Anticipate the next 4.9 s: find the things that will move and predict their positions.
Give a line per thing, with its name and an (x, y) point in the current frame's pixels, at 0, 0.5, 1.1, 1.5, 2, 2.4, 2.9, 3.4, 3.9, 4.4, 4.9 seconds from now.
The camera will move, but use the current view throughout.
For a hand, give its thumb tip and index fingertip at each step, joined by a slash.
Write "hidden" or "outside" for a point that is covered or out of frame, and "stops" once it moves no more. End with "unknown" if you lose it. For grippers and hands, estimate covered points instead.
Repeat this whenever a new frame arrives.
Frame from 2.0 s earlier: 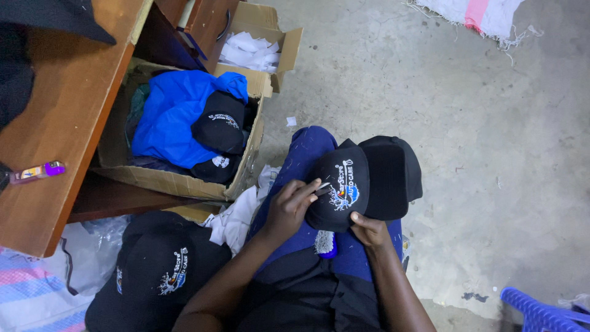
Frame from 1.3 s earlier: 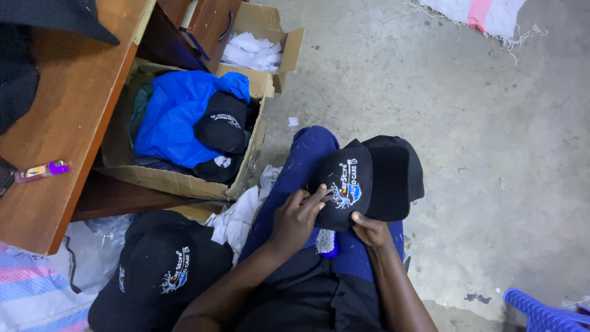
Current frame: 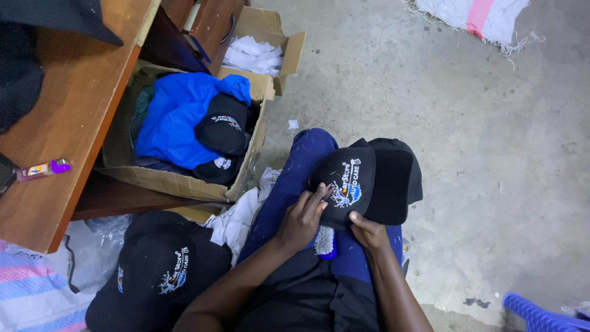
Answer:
small pink thread snips: (323, 195) (324, 193) (326, 196) (325, 197) (325, 195) (328, 197) (325, 192) (327, 191) (322, 184) (323, 183) (318, 183)
left hand: (326, 208)/(328, 190) (327, 206)/(330, 189) (332, 214)/(331, 194) (331, 213)/(332, 196) (332, 211)/(332, 194) (334, 211)/(337, 194) (326, 205)/(328, 187) (331, 205)/(334, 187) (325, 201)/(336, 187) (324, 199)/(337, 191) (320, 196)/(330, 185)

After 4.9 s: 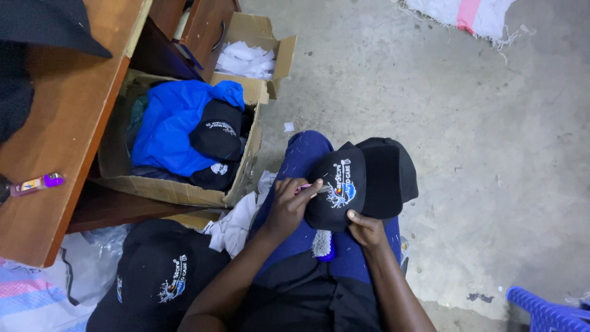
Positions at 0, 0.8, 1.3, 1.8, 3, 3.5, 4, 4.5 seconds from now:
small pink thread snips: (312, 186) (318, 198) (319, 190) (316, 192) stops
left hand: (315, 199)/(323, 188) (326, 212)/(330, 197) (319, 205)/(331, 196) (320, 208)/(329, 194) (323, 209)/(324, 192) (324, 210)/(327, 195) (328, 213)/(327, 196) (322, 212)/(325, 194)

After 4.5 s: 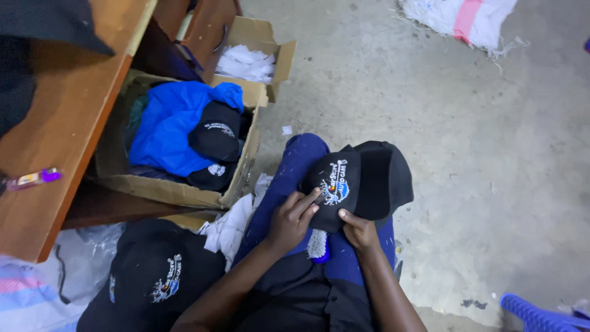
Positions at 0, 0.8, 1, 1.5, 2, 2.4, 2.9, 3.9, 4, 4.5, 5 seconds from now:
left hand: (317, 212)/(320, 195) (316, 210)/(325, 199) (316, 209)/(326, 197) (315, 206)/(322, 192) (315, 212)/(320, 195) (317, 208)/(323, 192) (318, 207)/(323, 192) (321, 209)/(327, 197) (321, 209)/(326, 197) (323, 215)/(328, 201) (312, 205)/(312, 185)

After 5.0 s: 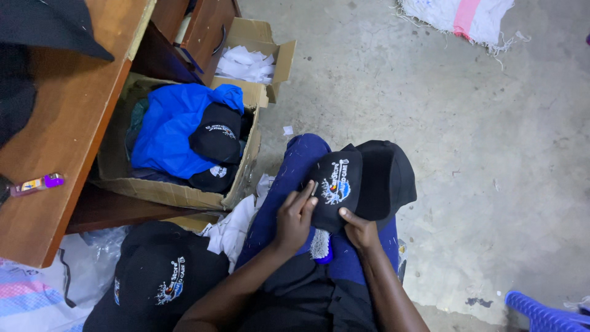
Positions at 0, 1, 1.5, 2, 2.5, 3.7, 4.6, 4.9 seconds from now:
small pink thread snips: (312, 192) (321, 205) (325, 205) (321, 205) (321, 204) (316, 202) stops
left hand: (314, 205)/(314, 185) (324, 220)/(326, 202) (332, 218)/(334, 201) (326, 217)/(325, 201) (328, 218)/(327, 201) (320, 217)/(320, 199) (321, 216)/(323, 199) (317, 219)/(316, 201)

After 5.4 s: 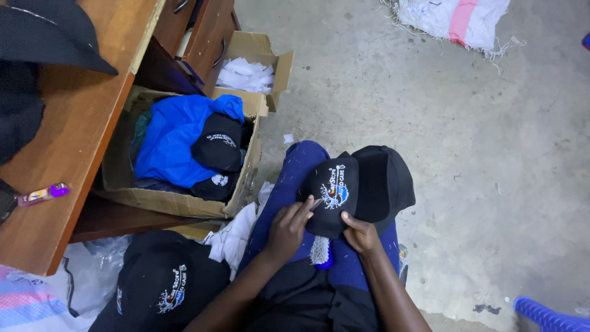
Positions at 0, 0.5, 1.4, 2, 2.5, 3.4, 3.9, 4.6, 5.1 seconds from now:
small pink thread snips: (312, 206) (308, 200) (310, 200) (318, 200) (313, 187) (324, 190) stops
left hand: (313, 218)/(316, 202) (309, 213)/(317, 198) (313, 211)/(320, 197) (323, 210)/(325, 193) (312, 201)/(313, 184) (334, 205)/(337, 196) (328, 204)/(333, 197) stops
right hand: (343, 218)/(341, 198) (342, 218)/(341, 198) (342, 218)/(341, 197) (338, 227)/(338, 206) (338, 225)/(338, 205) (348, 214)/(353, 195) stops

